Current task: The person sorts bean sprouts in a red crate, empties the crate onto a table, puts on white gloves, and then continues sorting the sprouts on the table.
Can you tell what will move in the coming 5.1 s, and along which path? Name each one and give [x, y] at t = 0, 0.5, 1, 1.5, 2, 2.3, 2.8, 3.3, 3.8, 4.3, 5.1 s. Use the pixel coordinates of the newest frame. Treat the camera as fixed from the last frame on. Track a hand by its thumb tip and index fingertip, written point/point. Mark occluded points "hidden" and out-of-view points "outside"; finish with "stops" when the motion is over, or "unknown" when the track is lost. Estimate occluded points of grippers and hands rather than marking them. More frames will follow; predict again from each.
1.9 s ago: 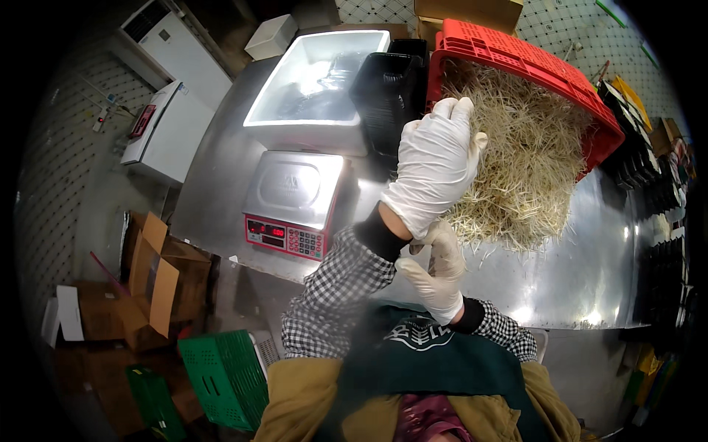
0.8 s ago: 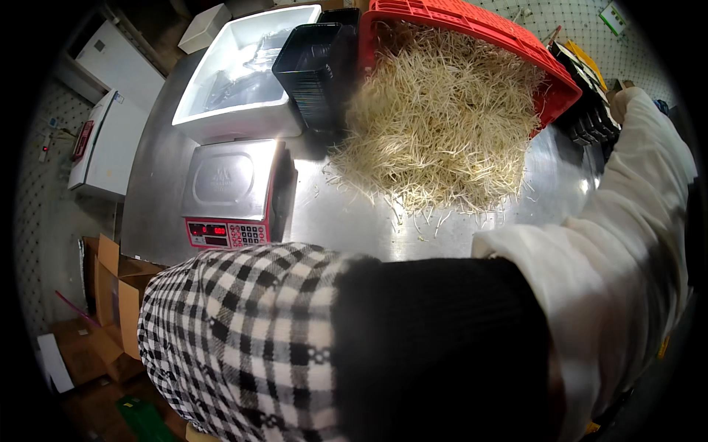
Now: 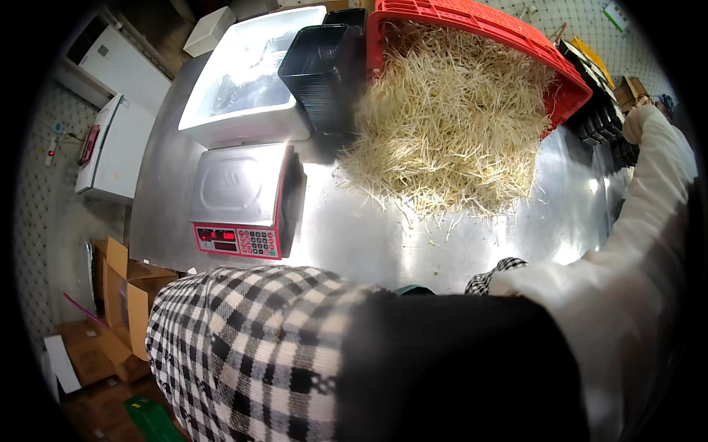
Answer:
left hand: [609, 234]/[605, 195] [625, 250]/[625, 206] [619, 243]/[621, 199] [622, 247]/[625, 199] [507, 164]/[507, 116] [502, 165]/[502, 117] [620, 297]/[625, 246] [619, 299]/[622, 258] [552, 198]/[546, 176] [335, 235]/[346, 227] [218, 288]/[215, 282]
right hand: [513, 358]/[484, 345] [578, 333]/[575, 313] [520, 336]/[497, 328] [477, 339]/[444, 345] [385, 289]/[353, 279] [380, 290]/[347, 268] [474, 354]/[452, 289] [477, 349]/[460, 302] [422, 323]/[394, 294] [363, 259]/[360, 261] [287, 246]/[299, 248]

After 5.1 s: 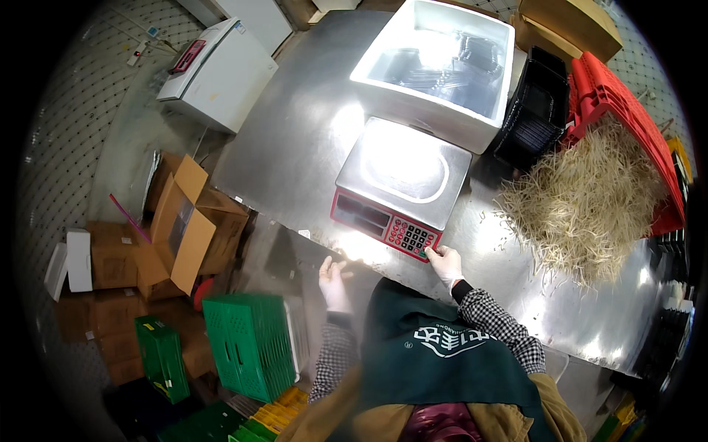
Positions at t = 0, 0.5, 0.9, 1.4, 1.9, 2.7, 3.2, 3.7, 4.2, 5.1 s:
bunch of bean sprouts: hidden hidden hidden [568, 195] [569, 178] [580, 212] [525, 260] [526, 265] [525, 260] [516, 262]
left hand: [334, 265]/[330, 256] [435, 238]/[440, 229] [520, 284]/[521, 275] [555, 197]/[535, 161] [554, 192]/[548, 170] [566, 231]/[562, 218] [487, 275]/[482, 276] [476, 274]/[497, 249] [474, 276]/[491, 246] [451, 275]/[464, 258]
right hand: [426, 250]/[432, 255] [493, 239]/[463, 231] [541, 245]/[534, 231] [567, 203]/[598, 184] [567, 188]/[591, 159] [585, 221]/[591, 183] [535, 283]/[546, 269] [498, 304]/[509, 286] [498, 288]/[516, 270] [489, 294]/[493, 283]

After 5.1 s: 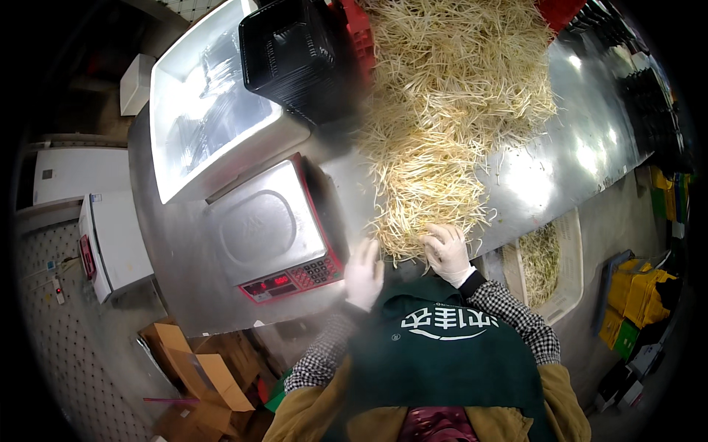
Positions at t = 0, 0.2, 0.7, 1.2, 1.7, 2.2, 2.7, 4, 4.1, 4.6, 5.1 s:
left hand: [379, 263]/[376, 241] [418, 264]/[424, 243] [438, 249]/[440, 236] [433, 264]/[444, 242] [431, 262]/[444, 239] [430, 265]/[439, 242] [428, 266]/[438, 240] [431, 263]/[439, 241] [431, 263]/[439, 240] [433, 258]/[439, 240] [435, 263]/[433, 256]
right hand: [429, 248]/[423, 237] [421, 225]/[413, 207] [392, 243]/[383, 202] [411, 215]/[409, 206] [575, 259]/[581, 251] [429, 214]/[431, 212] [556, 218]/[554, 214] [444, 202]/[440, 196] [504, 206]/[502, 201] [455, 231]/[450, 221] [386, 228]/[382, 226]

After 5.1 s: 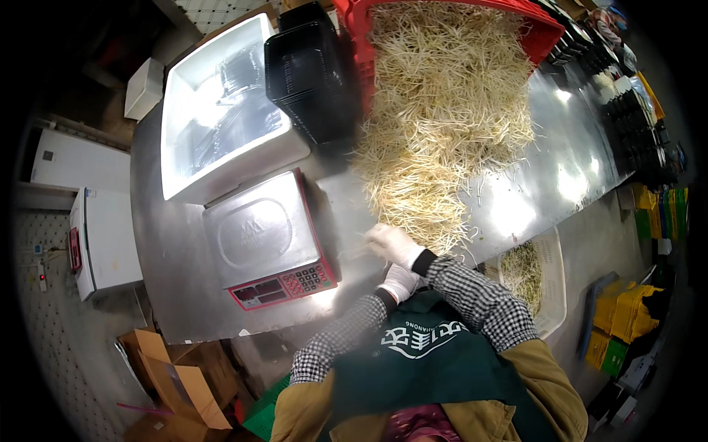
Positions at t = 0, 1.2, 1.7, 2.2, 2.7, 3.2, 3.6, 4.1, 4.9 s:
bunch of bean sprouts: [418, 210] [426, 220] [428, 218] [424, 223] [424, 223] [426, 222] [429, 222] [432, 221] [436, 217]
left hand: [419, 280]/[417, 275] [399, 256]/[407, 236] [401, 256]/[409, 241] [402, 264]/[407, 248] [404, 260]/[407, 246] [390, 212]/[381, 188] [390, 224]/[387, 196] [402, 217]/[396, 188] [408, 226]/[412, 202]
right hand: [373, 242]/[370, 240] [438, 252]/[430, 236] [445, 242]/[438, 226] [446, 246]/[438, 230] [444, 238]/[430, 216] [441, 212]/[433, 177] [445, 218]/[434, 194] [439, 204]/[427, 179] [449, 208]/[437, 193]

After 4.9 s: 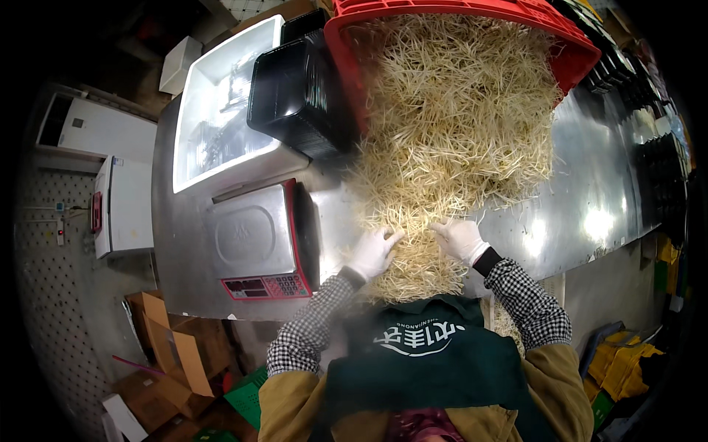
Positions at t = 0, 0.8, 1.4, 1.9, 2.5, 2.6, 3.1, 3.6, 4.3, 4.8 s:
bunch of bean sprouts: [416, 252] [417, 245] [415, 245] [411, 244] [411, 233] [411, 239] [409, 238] [429, 238] [398, 237] [401, 235]
left hand: [394, 252]/[403, 229] [403, 184]/[398, 160] [398, 237]/[403, 205] [399, 237]/[391, 213] [391, 239]/[398, 192] [389, 259]/[393, 204] [385, 244]/[384, 194] [390, 241]/[397, 208] [378, 246]/[376, 192] [375, 231]/[377, 196]
right hand: [441, 240]/[432, 223] [428, 180]/[423, 151] [429, 221]/[421, 198] [423, 231]/[424, 199] [436, 232]/[422, 193] [438, 244]/[427, 195] [433, 240]/[428, 192] [484, 224]/[474, 188] [408, 237]/[402, 186] [422, 233]/[408, 193]

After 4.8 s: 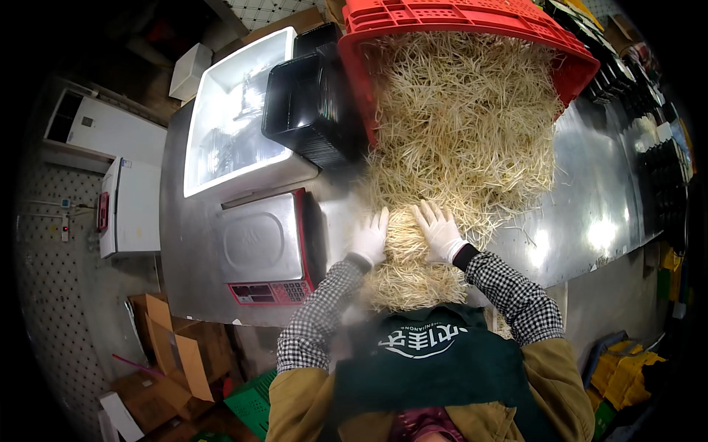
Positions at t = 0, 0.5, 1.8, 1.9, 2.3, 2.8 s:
bunch of bean sprouts: [407, 245] [428, 245] [400, 250] [401, 250] [406, 249] [397, 250]
left hand: [383, 241]/[385, 207] [392, 239]/[401, 224] [367, 233]/[366, 234] [379, 237]/[377, 238] [407, 253]/[405, 239] [319, 146]/[315, 112]
right hand: [428, 243]/[415, 205] [473, 230]/[464, 213] [405, 231]/[412, 184] [410, 229]/[422, 179] [392, 244]/[410, 191] [410, 230]/[427, 183]

